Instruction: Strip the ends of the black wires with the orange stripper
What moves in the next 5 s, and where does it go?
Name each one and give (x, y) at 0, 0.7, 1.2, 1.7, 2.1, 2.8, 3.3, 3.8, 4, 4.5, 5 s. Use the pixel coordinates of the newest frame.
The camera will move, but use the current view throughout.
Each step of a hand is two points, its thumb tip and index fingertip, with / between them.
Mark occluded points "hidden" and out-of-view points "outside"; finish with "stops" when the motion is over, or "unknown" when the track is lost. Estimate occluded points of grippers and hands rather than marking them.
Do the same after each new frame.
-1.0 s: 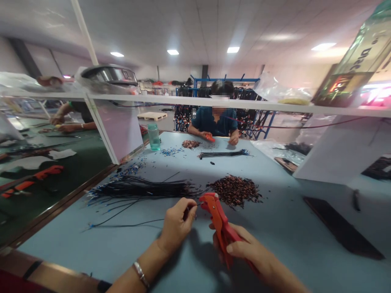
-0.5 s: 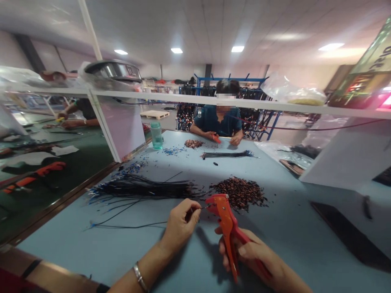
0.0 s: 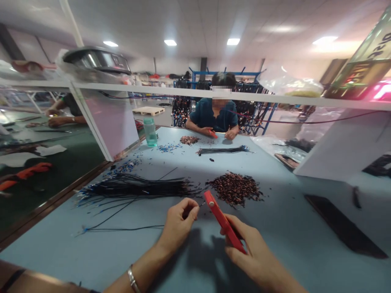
orange and red wire stripper: (225, 223) (222, 214) (222, 211) (223, 211) (224, 211) (258, 198) (258, 200) (257, 198) (257, 200) (256, 199) (237, 213)
black wire with blue tip: (145, 228) (163, 232) (164, 230) (164, 231) (162, 231) (168, 230) (168, 230) (168, 230) (168, 230) (172, 232) (160, 225)
left hand: (199, 207)/(198, 213) (223, 202)/(217, 210) (227, 204)/(219, 216) (228, 209)/(219, 218) (227, 208)/(218, 218) (215, 201)/(223, 200) unknown
right hand: (232, 249)/(220, 229) (237, 242)/(223, 209) (238, 237)/(225, 204) (236, 231)/(227, 214) (236, 230)/(230, 222) (249, 207)/(246, 201) (249, 209)/(247, 199) (249, 209)/(247, 199) (249, 209)/(246, 200) (247, 209)/(245, 199) (237, 231)/(231, 224)

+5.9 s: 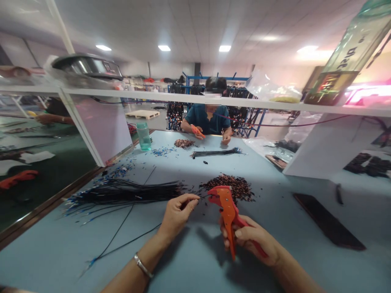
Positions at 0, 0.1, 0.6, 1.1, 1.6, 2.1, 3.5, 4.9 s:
orange and red wire stripper: (231, 216) (231, 216) (230, 218) (230, 220) (228, 222) (228, 222) (240, 206) (214, 224)
black wire with blue tip: (151, 230) (151, 230) (152, 227) (148, 228) (148, 230) (147, 230) (145, 234) (158, 239)
left hand: (196, 200)/(200, 201) (196, 201)/(202, 200) (199, 204)/(204, 203) (198, 202)/(202, 206) (200, 206)/(204, 205) (201, 206)/(205, 206) (198, 201)/(199, 203) (215, 213)/(212, 219)
right hand: (236, 236)/(224, 225) (237, 236)/(224, 225) (236, 238)/(221, 227) (236, 242)/(222, 229) (237, 244)/(221, 230) (232, 243)/(224, 240) (235, 220)/(228, 213) (224, 234)/(217, 215)

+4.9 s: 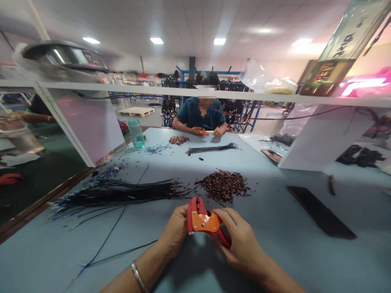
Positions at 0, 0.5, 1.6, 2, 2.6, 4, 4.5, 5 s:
orange and red wire stripper: (209, 222) (210, 220) (226, 207) (220, 216) (219, 222) (221, 221) (229, 208) (210, 222)
black wire with blue tip: (145, 245) (147, 245) (144, 247) (140, 239) (141, 238) (140, 237) (138, 238) (142, 243)
left hand: (209, 212)/(207, 218) (215, 220)/(214, 221) (203, 209)/(203, 214) (194, 199)/(194, 202) (196, 202)/(197, 206) (195, 204)/(198, 206) (194, 201)/(194, 205) (201, 208)/(202, 212)
right hand: (219, 232)/(212, 213) (219, 230)/(212, 214) (222, 223)/(221, 221) (222, 235)/(214, 228) (222, 240)/(212, 234) (217, 237)/(221, 245) (224, 222)/(220, 221) (216, 232)/(211, 216)

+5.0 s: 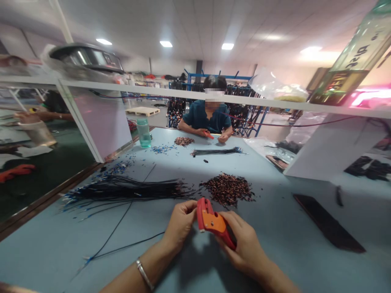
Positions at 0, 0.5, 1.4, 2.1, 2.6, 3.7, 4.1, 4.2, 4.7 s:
orange and red wire stripper: (215, 223) (215, 223) (216, 221) (217, 219) (233, 208) (225, 223) stops
left hand: (207, 209)/(208, 213) (216, 217)/(215, 221) (220, 221)/(221, 221) (218, 217)/(218, 220) (203, 205)/(202, 209) stops
right hand: (220, 234)/(216, 218) (220, 233)/(216, 216) (223, 232)/(217, 215) (226, 235)/(219, 227) (231, 224)/(224, 217) (228, 240)/(218, 234) (228, 242)/(218, 236) (227, 242)/(218, 237) (222, 239)/(223, 243)

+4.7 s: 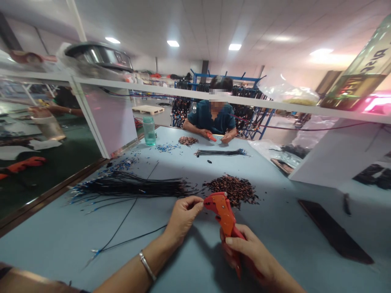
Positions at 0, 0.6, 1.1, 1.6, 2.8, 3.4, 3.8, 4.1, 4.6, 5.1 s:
orange and red wire stripper: (229, 225) (228, 225) (239, 213) (231, 214) (217, 222) (219, 220) (234, 212) (232, 217) (228, 222) (228, 223)
black wire with blue tip: (153, 230) (153, 230) (151, 231) (154, 234) (160, 237) (159, 237) (157, 235) (153, 228) stops
left hand: (206, 203)/(207, 206) (206, 203)/(207, 206) (204, 200)/(204, 203) (208, 205)/(208, 209) (225, 218)/(222, 224) (223, 217)/(219, 223) (211, 211)/(213, 212) (206, 203)/(206, 205) (206, 202)/(204, 208) (206, 203)/(206, 208)
right hand: (226, 239)/(226, 244) (224, 237)/(227, 244) (234, 224)/(231, 225) (225, 233)/(222, 221) (228, 235)/(220, 218) (232, 239)/(223, 231) (229, 228)/(227, 224) (230, 235)/(223, 228) (230, 238)/(219, 231) (230, 240)/(220, 233)

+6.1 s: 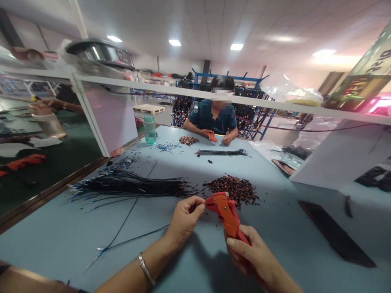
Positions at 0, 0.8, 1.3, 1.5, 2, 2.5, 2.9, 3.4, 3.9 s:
orange and red wire stripper: (232, 225) (240, 211) (217, 225) (218, 224) (219, 223) (219, 224) (220, 222) (238, 215) (231, 222)
black wire with blue tip: (156, 230) (155, 231) (159, 236) (159, 237) (160, 235) (160, 235) (161, 237) (157, 231) (156, 232)
left hand: (207, 204)/(207, 210) (206, 204)/(205, 208) (218, 217)/(213, 220) (220, 219)/(217, 221) (227, 225)/(224, 224) (226, 226)/(223, 228) (224, 222)/(217, 229) (210, 207)/(210, 208) (204, 204)/(204, 207)
right hand: (226, 239)/(235, 252) (234, 224)/(230, 223) (222, 235)/(220, 219) (223, 234)/(221, 217) (224, 235)/(220, 218) (227, 234)/(221, 221) (232, 239)/(223, 231) (235, 229)/(228, 225) (233, 238)/(222, 233)

